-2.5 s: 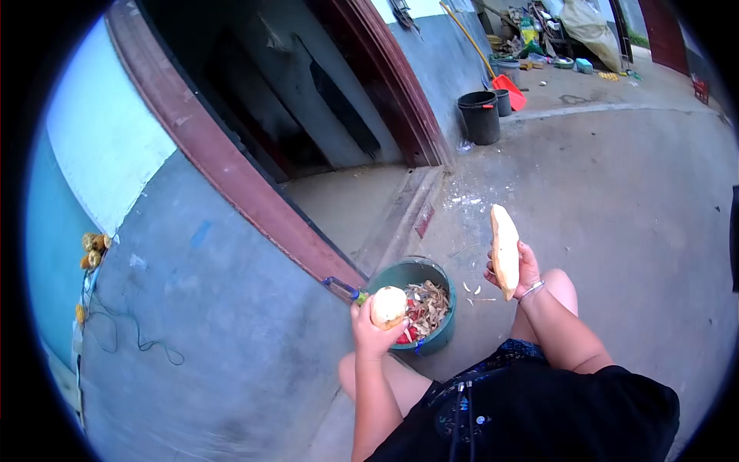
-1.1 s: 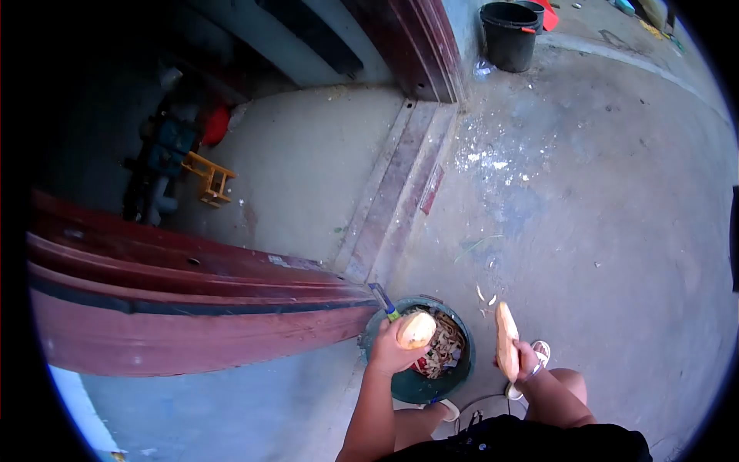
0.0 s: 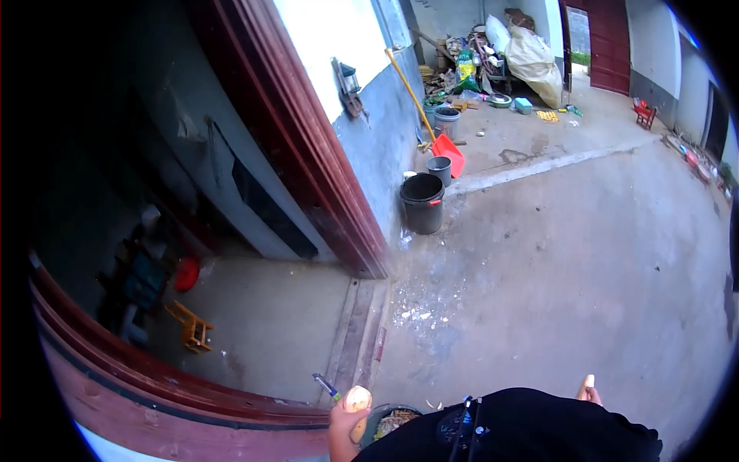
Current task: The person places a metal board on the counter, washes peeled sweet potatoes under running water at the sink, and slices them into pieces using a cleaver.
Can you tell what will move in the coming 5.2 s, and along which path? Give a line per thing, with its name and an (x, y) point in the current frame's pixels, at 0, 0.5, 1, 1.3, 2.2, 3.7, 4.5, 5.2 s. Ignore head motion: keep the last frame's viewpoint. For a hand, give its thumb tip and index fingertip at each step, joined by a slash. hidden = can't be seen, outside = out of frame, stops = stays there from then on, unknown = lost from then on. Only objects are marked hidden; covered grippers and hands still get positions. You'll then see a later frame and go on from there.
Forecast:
thick peeled sweet potato: (358, 401) (340, 387) (336, 374) (326, 390) (249, 340) hidden hidden hidden
long slender peeled sweet potato: (589, 385) (537, 332) (474, 264) (408, 278) (353, 267) (252, 242) (233, 237) (227, 238)
green-handled peeler: (329, 388) (313, 379) (306, 376) (298, 398) (231, 344) hidden hidden hidden
left hand: (371, 408)/(356, 396) (351, 390)/(339, 384) (349, 371)/(334, 373) (338, 383)/(326, 390) (254, 338)/(252, 338) unknown
right hand: (590, 384)/(579, 391) (541, 327)/(535, 341) (469, 257)/(471, 272) (404, 276)/(410, 286) (349, 266)/(356, 273) (248, 246)/(253, 250) (230, 237)/(234, 240) (225, 238)/(226, 240)

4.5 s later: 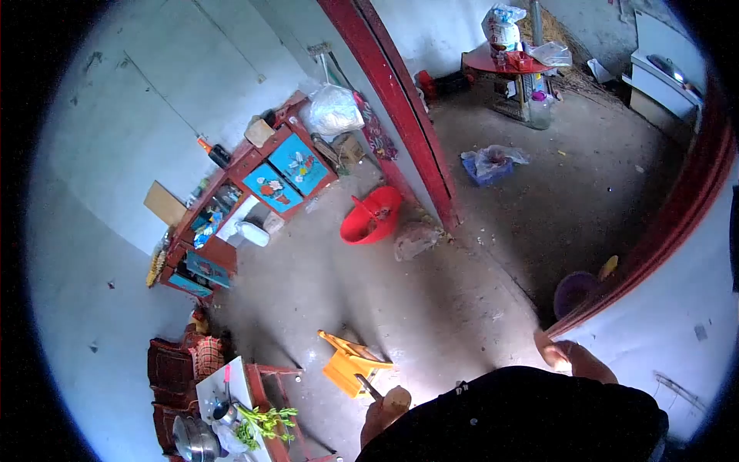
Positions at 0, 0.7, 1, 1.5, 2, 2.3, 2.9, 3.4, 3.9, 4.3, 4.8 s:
thick peeled sweet potato: hidden hidden hidden hidden hidden (545, 140) (575, 130) (608, 124) (635, 126) (673, 133) (705, 151)
long slender peeled sweet potato: (548, 349) (536, 340) (534, 337) (562, 275) (579, 285) (591, 262) (631, 237) (655, 219) (674, 182) (685, 182) (714, 174)
green-handled peeler: hidden hidden hidden hidden hidden (547, 120) (579, 114) (610, 108) (640, 114) (677, 124) (710, 144)
right hand: (545, 350)/(544, 352) (533, 337)/(529, 338) (532, 325)/(529, 326) (567, 278)/(563, 280) (576, 282)/(571, 284) (587, 265)/(582, 268) (612, 238)/(606, 241) (655, 212)/(651, 220) (673, 175)/(671, 183) (683, 176)/(682, 183) (714, 168)/(713, 175)

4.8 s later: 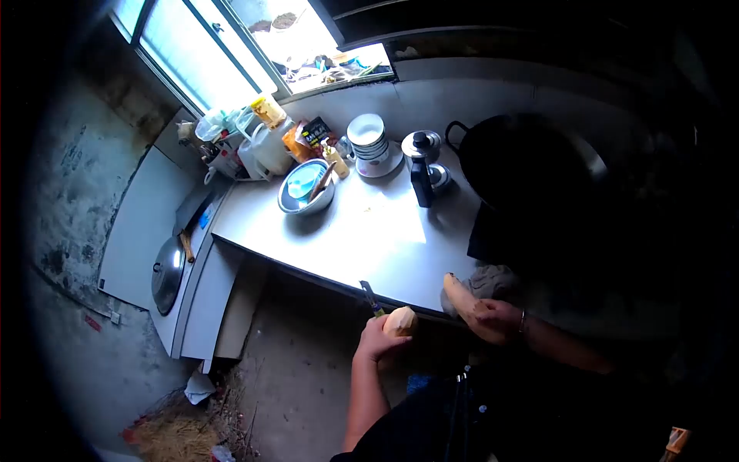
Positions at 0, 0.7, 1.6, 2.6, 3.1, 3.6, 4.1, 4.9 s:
thick peeled sweet potato: (401, 322) (406, 271) (404, 269) (413, 272) stops
long slender peeled sweet potato: (469, 306) (444, 264) (434, 262) stops
green-handled peeler: (372, 299) (389, 245) (382, 245) (380, 251) (317, 319) (266, 397) (245, 356) (214, 286)
left hand: (410, 338)/(400, 322) (408, 282)/(404, 270) (406, 282)/(400, 269) (417, 270)/(395, 261) (353, 326)/(335, 313) (287, 397)/(283, 394) (258, 364)/(259, 361) (214, 292)/(219, 293)
right hand: (473, 316)/(468, 310) (433, 264)/(442, 266) (427, 269)/(444, 247) (473, 311)/(471, 306) (439, 318)/(436, 314) (332, 332)/(332, 331) (278, 331)/(280, 332) (217, 292)/(221, 294)

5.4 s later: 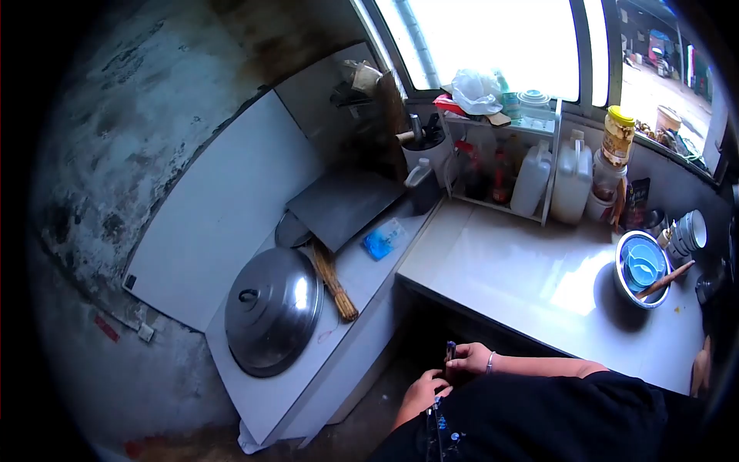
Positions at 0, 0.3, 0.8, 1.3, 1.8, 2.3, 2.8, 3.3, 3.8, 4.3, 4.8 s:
green-handled peeler: (450, 356) (455, 284) (425, 108) hidden hidden hidden hidden hidden hidden hidden hidden
rectangular metal board: (344, 204) (344, 204) (344, 204) (344, 204) (344, 204) (343, 205) (332, 195) (309, 190) (320, 214) (390, 271) (450, 369)
left hand: (450, 388)/(446, 384) (408, 360)/(405, 358) (389, 319)/(386, 320) (392, 331)/(392, 336) (387, 312)/(387, 314) (383, 333)/(383, 337) (377, 349)/(381, 349) (364, 343)/(366, 344) (362, 330)/(359, 316) (341, 342)/(326, 329) (375, 378)/(334, 358)
right hand: (448, 364)/(448, 363) (452, 285)/(452, 284) (421, 110)/(424, 105) (410, 99)/(416, 93) (378, 213)/(383, 218) (377, 211)/(374, 217) (353, 199)/(353, 201) (326, 179)/(327, 179) (337, 199)/(337, 193) (438, 288)/(440, 278) (517, 410)/(515, 396)

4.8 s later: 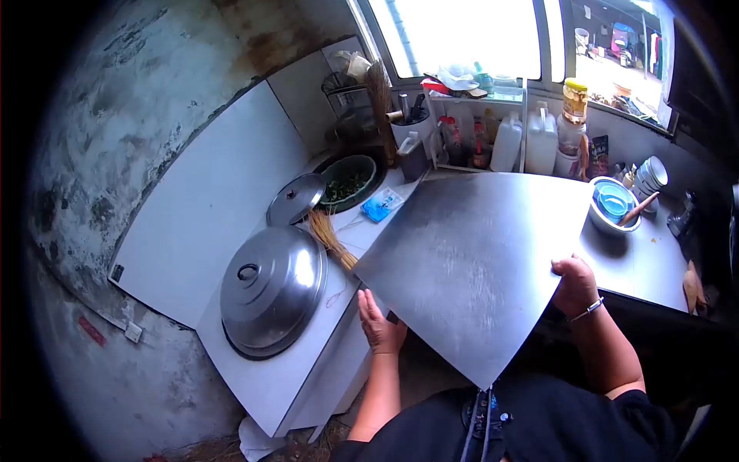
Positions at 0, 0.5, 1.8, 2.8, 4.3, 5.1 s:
rectangular metal board: (485, 261) (505, 297) (511, 248) (505, 230) (516, 215) (516, 215)
left hand: (405, 311)/(364, 292) (436, 340)/(406, 309) (485, 342)/(472, 313) (492, 315)/(481, 310) (464, 254)/(456, 265) (591, 327)/(582, 322)
right hand: (556, 263)/(549, 254) (585, 317)/(577, 306) (576, 259)/(575, 264) (576, 275)/(576, 277) (558, 353)/(557, 356) (587, 436)/(582, 438)

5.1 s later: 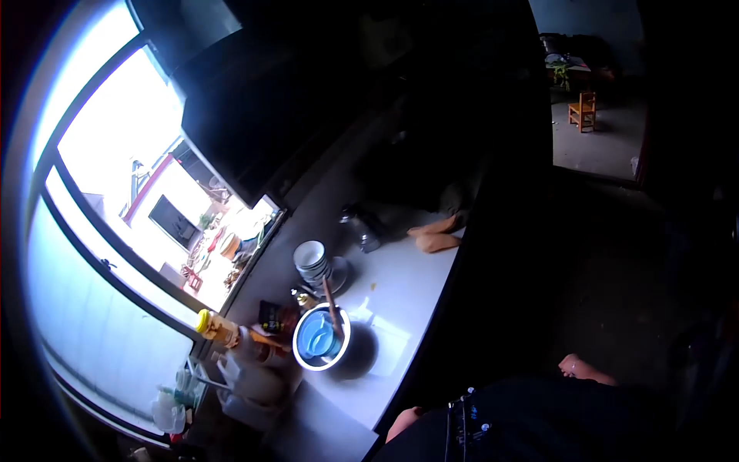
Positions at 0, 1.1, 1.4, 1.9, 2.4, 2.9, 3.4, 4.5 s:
thick peeled sweet potato: (436, 243) (442, 242) (443, 247) (449, 203) (470, 158) (459, 144) (443, 128) (431, 119)
left hand: (429, 417)/(422, 419) (438, 248)/(432, 231) (434, 249)/(434, 235) (449, 207)/(441, 196) (475, 160)/(462, 156) (463, 145)/(452, 147) (448, 125)/(437, 130) (435, 115)/(424, 121)
right hand: (557, 366)/(558, 371) (558, 300)/(559, 305) (554, 284)/(554, 290) (576, 227)/(576, 231) (561, 188)/(560, 191) (508, 149)/(504, 148) (457, 120)/(454, 122) (401, 96)/(403, 102)

